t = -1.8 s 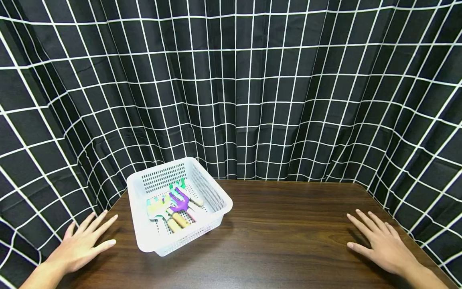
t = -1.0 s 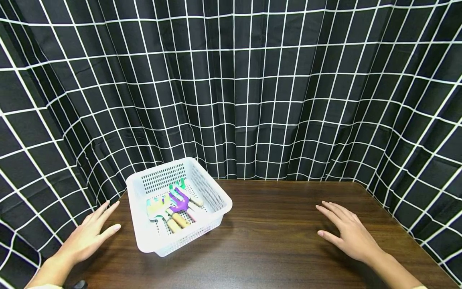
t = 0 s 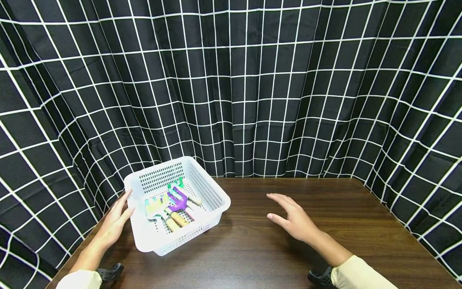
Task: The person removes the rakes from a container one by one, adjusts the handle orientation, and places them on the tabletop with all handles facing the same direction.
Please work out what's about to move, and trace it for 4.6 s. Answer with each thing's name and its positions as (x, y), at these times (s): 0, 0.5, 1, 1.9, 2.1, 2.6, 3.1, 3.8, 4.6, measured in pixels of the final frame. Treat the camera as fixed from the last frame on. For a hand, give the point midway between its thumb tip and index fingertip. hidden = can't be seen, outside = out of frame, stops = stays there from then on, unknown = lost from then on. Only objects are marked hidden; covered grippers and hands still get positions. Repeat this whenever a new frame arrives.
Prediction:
purple rake with pink handle: (183, 208) (183, 208) (183, 208) (183, 208) (183, 208) (183, 208) (183, 208) (184, 205) (188, 195)
right hand: (272, 206) (250, 201) (230, 204) (205, 190) (199, 189) (193, 197) (191, 214) (190, 215) (197, 191)

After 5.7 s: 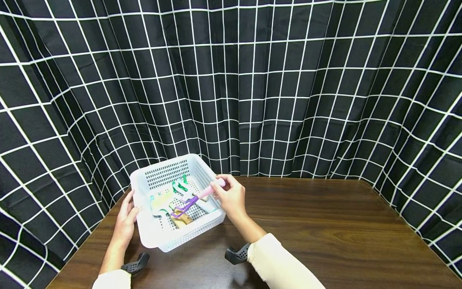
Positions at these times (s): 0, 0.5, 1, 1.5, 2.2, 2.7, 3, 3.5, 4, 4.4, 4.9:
purple rake with pink handle: (198, 197) (213, 208) (226, 200) (233, 200) (250, 186) (258, 188) (259, 190) (253, 190) (247, 194) (244, 195) (242, 194)
right hand: (218, 182) (235, 192) (252, 188) (266, 190) (284, 188) (287, 190) (283, 192) (272, 195) (259, 207) (253, 208) (249, 208)

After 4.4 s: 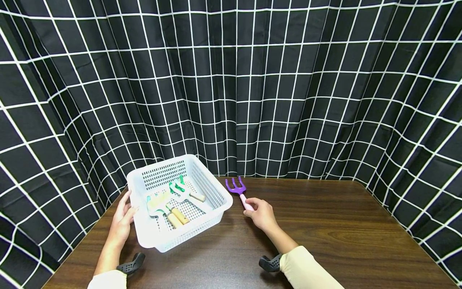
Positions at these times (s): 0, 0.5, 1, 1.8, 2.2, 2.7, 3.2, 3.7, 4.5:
right hand: (250, 208) (246, 208) (243, 209) (241, 205) (244, 204) (249, 188) (227, 180) (206, 185) (199, 192)

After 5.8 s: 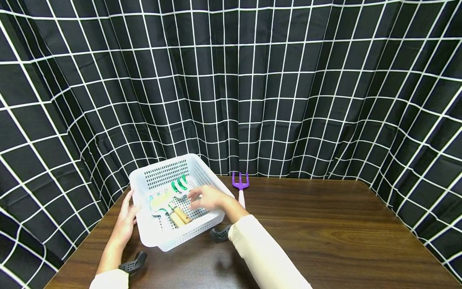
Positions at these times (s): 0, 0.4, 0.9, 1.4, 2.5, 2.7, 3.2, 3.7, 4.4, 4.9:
light blue plastic rake: (190, 197) (189, 191) (188, 189) (188, 189) (200, 191) (203, 193) (216, 193) (229, 181) (256, 177) (265, 183)
right hand: (193, 203) (196, 194) (203, 185) (206, 182) (215, 183) (219, 186) (235, 185) (260, 176) (277, 175) (281, 180)

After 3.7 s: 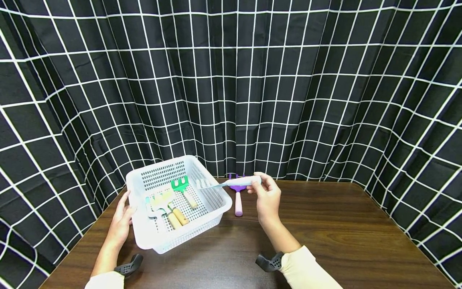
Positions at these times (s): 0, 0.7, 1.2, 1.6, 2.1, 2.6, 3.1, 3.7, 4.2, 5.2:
light blue plastic rake: (227, 183) (253, 179) (262, 185) (262, 186) (260, 187) (259, 191) stops
right hand: (258, 177) (275, 177) (278, 182) (275, 187) (270, 195) (266, 206) (265, 210) (264, 212) (263, 210) (242, 189)

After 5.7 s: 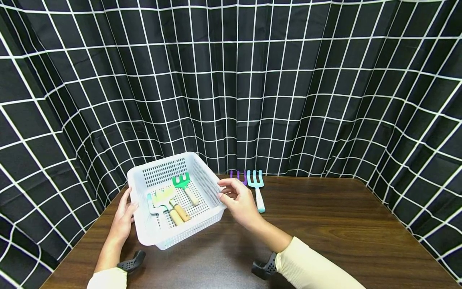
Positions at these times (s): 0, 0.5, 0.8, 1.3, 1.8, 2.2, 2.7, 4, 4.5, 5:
right hand: (223, 190) (206, 195) (204, 190) (204, 184) (195, 191) (189, 201) (190, 203) (187, 210) stops

